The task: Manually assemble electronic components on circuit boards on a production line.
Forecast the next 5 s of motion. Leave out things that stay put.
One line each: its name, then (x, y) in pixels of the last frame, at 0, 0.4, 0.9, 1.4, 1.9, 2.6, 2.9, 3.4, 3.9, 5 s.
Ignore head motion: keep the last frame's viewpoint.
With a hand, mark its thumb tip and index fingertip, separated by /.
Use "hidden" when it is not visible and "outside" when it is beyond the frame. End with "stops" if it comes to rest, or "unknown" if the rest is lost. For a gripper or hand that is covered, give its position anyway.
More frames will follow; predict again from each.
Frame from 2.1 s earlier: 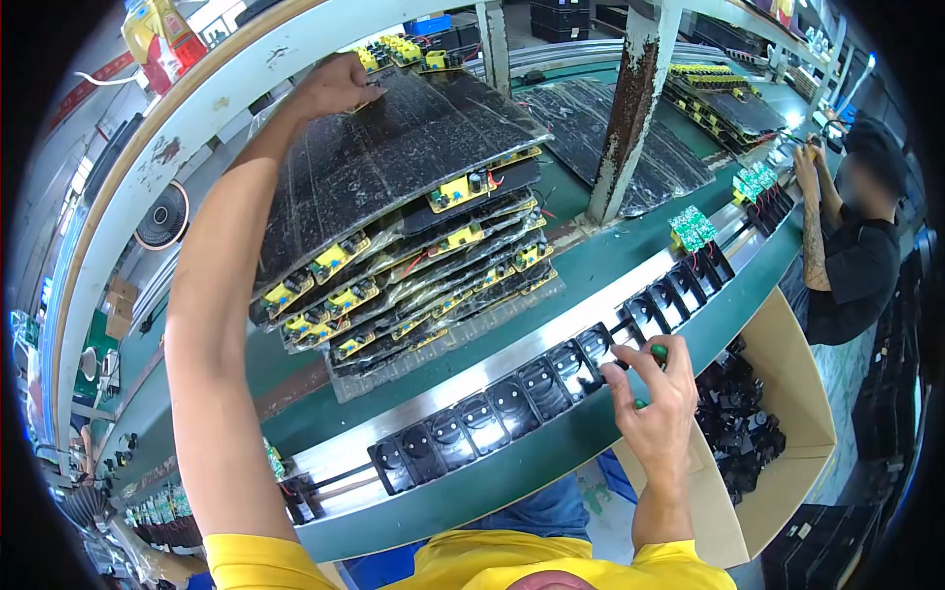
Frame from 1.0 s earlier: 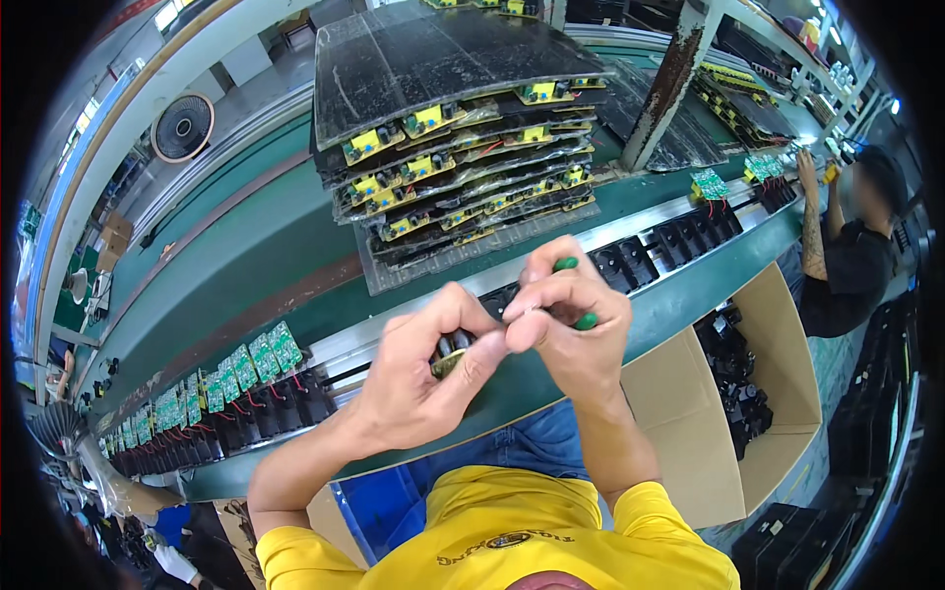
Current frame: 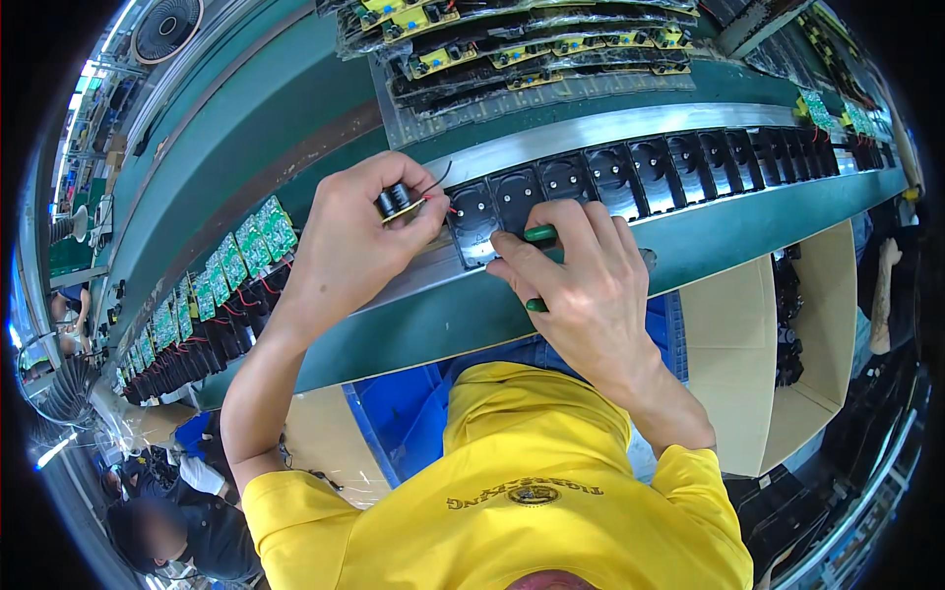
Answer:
green-handled cutting pliers: (543, 263) (544, 263) (545, 261) (545, 263) (557, 315) (465, 194) (544, 146) (563, 247) hidden (503, 163)
small circuit board with wires: (399, 204) (402, 205) (404, 203) (409, 212) (405, 225) (410, 231) (416, 228) (426, 224) (443, 219) (456, 220)
left hand: (432, 211)/(424, 205) (436, 211)/(428, 204) (432, 209)/(425, 204) (438, 217)/(432, 208) (430, 226)/(435, 215) (424, 222)/(438, 215) (430, 222)/(434, 218) (447, 216)/(450, 204) (453, 209)/(454, 202) (463, 218)/(459, 215)
right hand: (509, 261)/(507, 239) (508, 261)/(508, 240) (506, 259)/(506, 238) (506, 259)/(506, 238) (470, 276)/(481, 224) (479, 87)/(451, 122) (460, 142)/(452, 84) (519, 257)/(522, 230) unknown

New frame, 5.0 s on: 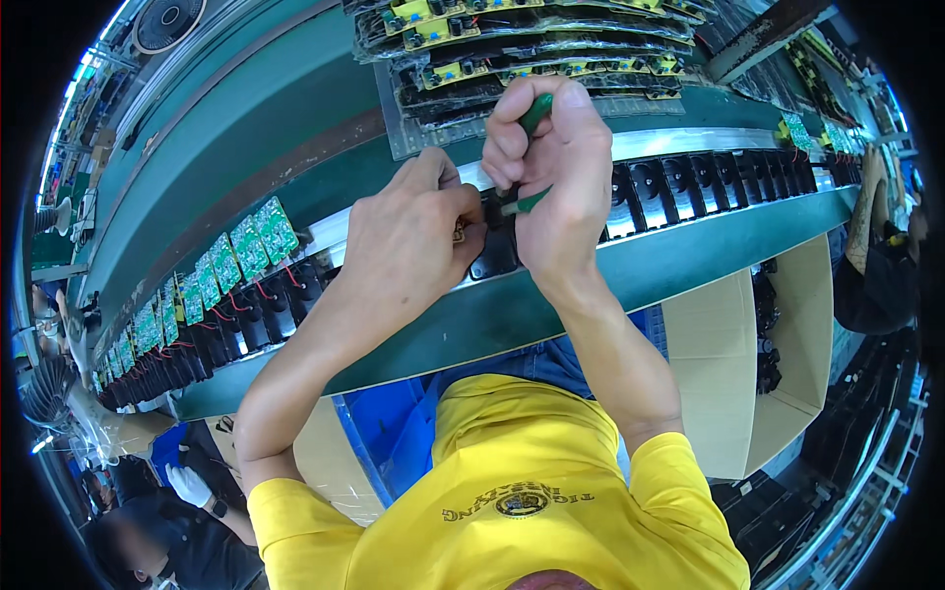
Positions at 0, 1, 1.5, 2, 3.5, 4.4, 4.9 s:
green-handled cutting pliers: (521, 177) (530, 270) (641, 227) (708, 219) (713, 221) (603, 255) (593, 261)
small circuit board with wires: (459, 232) (455, 160) (337, 205) (306, 222) stops
small circuit board with wires: hidden hidden hidden hidden (578, 209) (452, 199) (452, 198)
black plastic casing: (495, 248) (482, 238) (375, 284) (336, 280) (336, 280) (336, 280) hidden
left hand: (465, 230)/(461, 227) (454, 187)/(467, 150) (355, 260)/(380, 231) outside (566, 255)/(608, 170) (494, 212)/(483, 210) (485, 206)/(480, 202)
right hand: (561, 93)/(494, 111) (513, 272)/(508, 258) (607, 222)/(620, 203) (671, 210)/(679, 189) (606, 219)/(621, 180) (560, 259)/(565, 235) (548, 259)/(554, 240)

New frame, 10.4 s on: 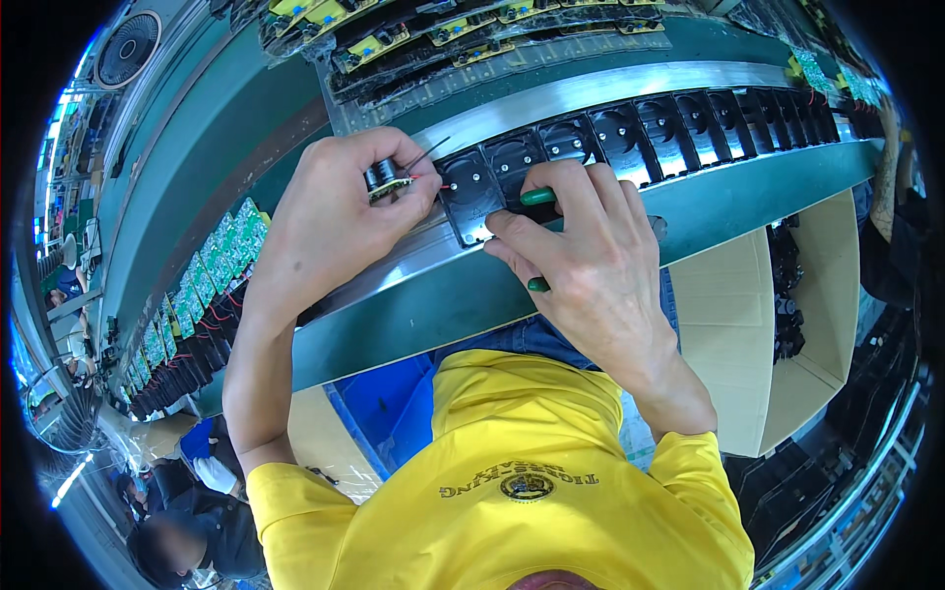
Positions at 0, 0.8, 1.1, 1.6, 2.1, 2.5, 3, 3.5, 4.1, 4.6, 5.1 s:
green-handled cutting pliers: hidden (539, 230) (537, 229) (795, 402) (721, 286) (716, 297) (665, 446) (655, 458) (724, 279) (722, 299) (724, 331)
small circuit board with wires: (385, 180) (399, 179) (400, 191) (415, 292) (492, 324) (507, 327) (518, 403) (525, 394) (514, 332) (518, 334) (523, 331)
left hand: (424, 187)/(418, 186) (423, 180)/(420, 175) (423, 184)/(422, 174) (491, 264)/(483, 250) (567, 292)/(547, 273) (583, 296)/(569, 281) (594, 340)/(602, 352) (610, 345)/(618, 360) (589, 301)/(572, 279) (591, 308)/(589, 292) (591, 303)/(594, 301)

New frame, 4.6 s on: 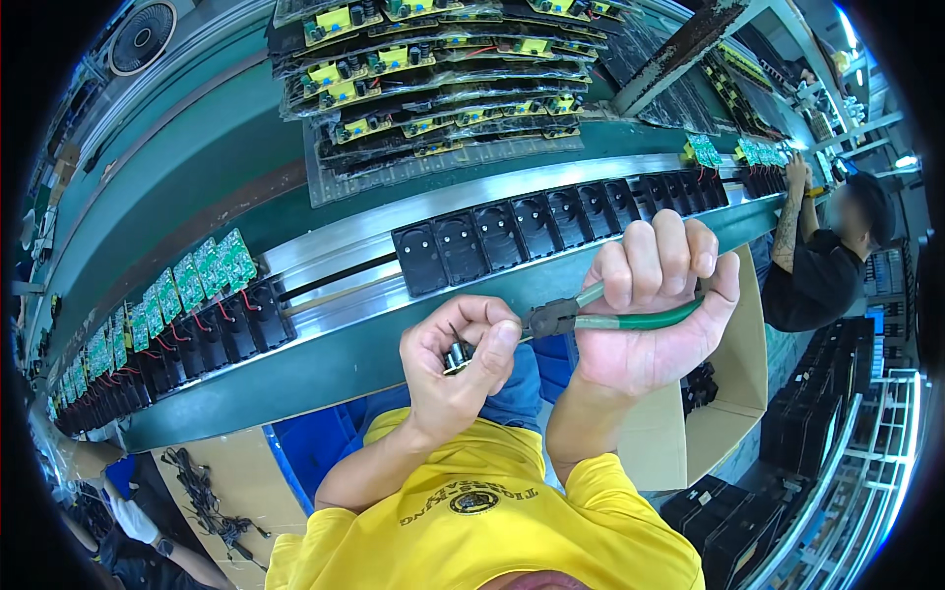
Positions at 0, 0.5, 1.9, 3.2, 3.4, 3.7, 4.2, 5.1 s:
green-handled cutting pliers: (605, 311) (605, 323) (636, 315) (568, 395) (648, 354) (594, 314) (581, 301) (475, 299)
small circuit board with wires: (456, 357) (460, 354) (457, 367) (474, 399) (469, 383) (437, 339) (359, 312) (360, 250)
left hand: (512, 334)/(509, 324) (511, 331)/(513, 331) (505, 337)/(499, 323) (523, 371)/(528, 385) (514, 341)/(521, 351) (492, 305)/(499, 308) (421, 291)/(418, 299) (388, 253)/(386, 249)
right hand: (731, 250)/(712, 282) (755, 265)/(718, 306) (751, 282)/(739, 281) (756, 468)/(693, 490) (776, 399)/(741, 401) (518, 324)/(532, 253) (477, 317)/(486, 290) (445, 296)/(443, 285)

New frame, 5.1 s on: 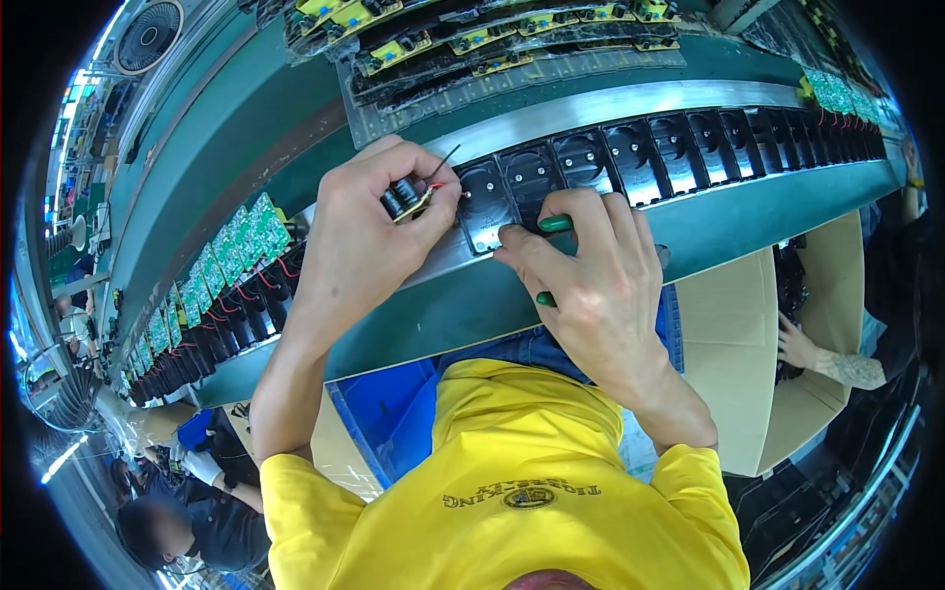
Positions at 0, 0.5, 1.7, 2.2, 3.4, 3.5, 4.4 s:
green-handled cutting pliers: (557, 254) (557, 254) (527, 144) (471, 172) (580, 244) (580, 244) (542, 147)
small circuit board with wires: (408, 199) (416, 199) (420, 213) (410, 208) (440, 195) (436, 194) hidden
left hand: (444, 200)/(441, 195) (446, 200)/(442, 191) (433, 197)/(448, 196) (427, 195)/(443, 194) (466, 185)/(463, 186) (466, 187)/(463, 188) (476, 198)/(471, 196)
right hand: (519, 248)/(515, 236) (519, 248)/(515, 236) (599, 31)/(497, 51) (486, 51)/(452, 98) (537, 241)/(536, 227) (537, 241)/(536, 227) (591, 43)/(487, 40)

